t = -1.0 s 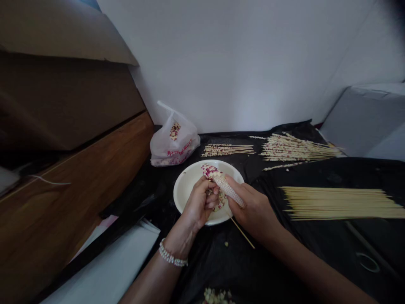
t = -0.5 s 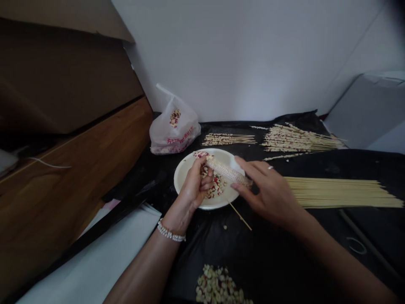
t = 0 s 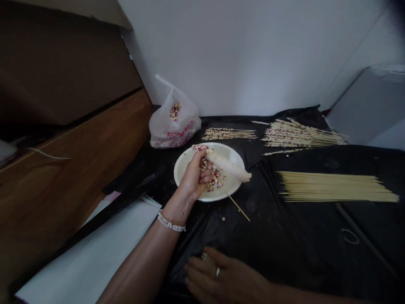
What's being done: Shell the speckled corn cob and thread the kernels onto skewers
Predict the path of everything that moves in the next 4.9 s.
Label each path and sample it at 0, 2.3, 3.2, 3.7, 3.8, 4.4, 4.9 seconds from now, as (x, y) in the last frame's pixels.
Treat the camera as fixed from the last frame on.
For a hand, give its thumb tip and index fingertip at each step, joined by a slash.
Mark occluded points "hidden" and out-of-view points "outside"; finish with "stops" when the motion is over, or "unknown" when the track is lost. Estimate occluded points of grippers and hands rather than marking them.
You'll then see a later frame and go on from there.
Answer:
pile of loose pale corn kernels: (205, 257) (254, 227) stops
left hand: (208, 150)/(209, 158) (213, 148)/(210, 160) (214, 156)/(214, 166) (216, 169)/(211, 167) (217, 170)/(211, 166) (215, 161)/(215, 171) (217, 165)/(215, 170)
right hand: (198, 299)/(185, 285) (295, 207)/(286, 194) (232, 174)/(227, 157) (229, 178)/(226, 160) (229, 178)/(226, 160) stops

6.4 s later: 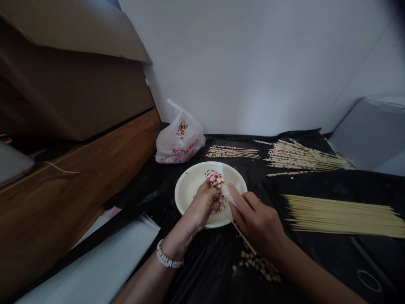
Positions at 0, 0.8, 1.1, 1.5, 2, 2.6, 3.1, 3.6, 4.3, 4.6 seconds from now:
left hand: (222, 197)/(217, 190) (221, 190)/(216, 187) (218, 182)/(219, 188) (220, 195)/(216, 189) (219, 193)/(216, 190) (217, 182)/(217, 190) (217, 183)/(217, 191) (216, 188)/(214, 194) (216, 183)/(218, 193) (216, 183)/(218, 195)

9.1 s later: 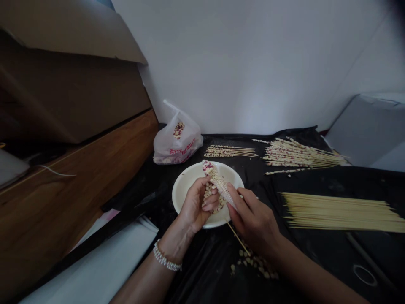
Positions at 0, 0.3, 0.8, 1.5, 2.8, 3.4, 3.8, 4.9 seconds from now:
speckled corn cob: (221, 185) (221, 186) (221, 185) (220, 186) (229, 182) (226, 188) stops
left hand: (213, 180)/(213, 187) (212, 182)/(213, 185) (211, 179)/(212, 187) (211, 179)/(212, 186) (215, 176)/(218, 174) (214, 177)/(216, 181) (214, 179)/(213, 182) (212, 179)/(215, 179)
right hand: (232, 204)/(227, 187) (232, 204)/(227, 187) (230, 204)/(227, 188) (230, 204)/(226, 188) (237, 196)/(233, 178) (232, 204)/(227, 183) (231, 206)/(226, 187) (232, 205)/(225, 184)

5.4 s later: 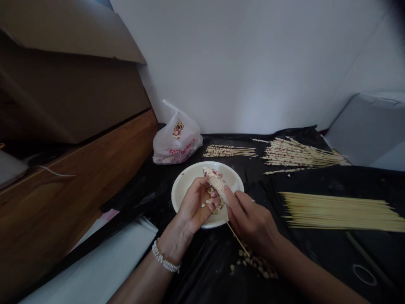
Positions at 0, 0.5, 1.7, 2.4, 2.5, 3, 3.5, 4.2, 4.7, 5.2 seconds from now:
left hand: (211, 179)/(212, 181) (211, 185)/(213, 182) (213, 191)/(213, 185) (213, 192)/(214, 186) (214, 188)/(216, 183) (212, 178)/(210, 186) (213, 193)/(211, 185) (209, 176)/(210, 182) (211, 176)/(209, 182) (212, 187)/(207, 185)
right hand: (232, 206)/(224, 187) (231, 206)/(224, 188) (231, 212)/(220, 194) (230, 206)/(223, 186) (229, 206)/(224, 185) (234, 204)/(225, 188) (233, 206)/(224, 189) (232, 205)/(227, 181) (232, 205)/(228, 179) (231, 207)/(227, 183)

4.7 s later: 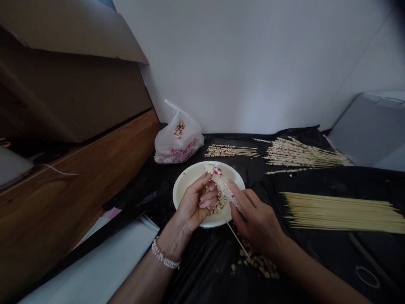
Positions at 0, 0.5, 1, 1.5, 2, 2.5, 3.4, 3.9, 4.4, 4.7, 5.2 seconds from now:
left hand: (212, 175)/(210, 181) (214, 186)/(208, 184) (211, 178)/(210, 185) (212, 186)/(209, 187) (214, 190)/(211, 184) (214, 181)/(211, 186) (213, 185)/(211, 188) (213, 182)/(210, 185) (216, 185)/(213, 183) stops
right hand: (233, 204)/(229, 178) (232, 207)/(228, 182) (233, 205)/(228, 180) (233, 207)/(224, 187) (234, 205)/(229, 181) (236, 205)/(224, 188) (235, 206)/(223, 190) (235, 204)/(226, 183) (237, 204)/(226, 182) (235, 206)/(224, 185) (236, 205)/(224, 185)

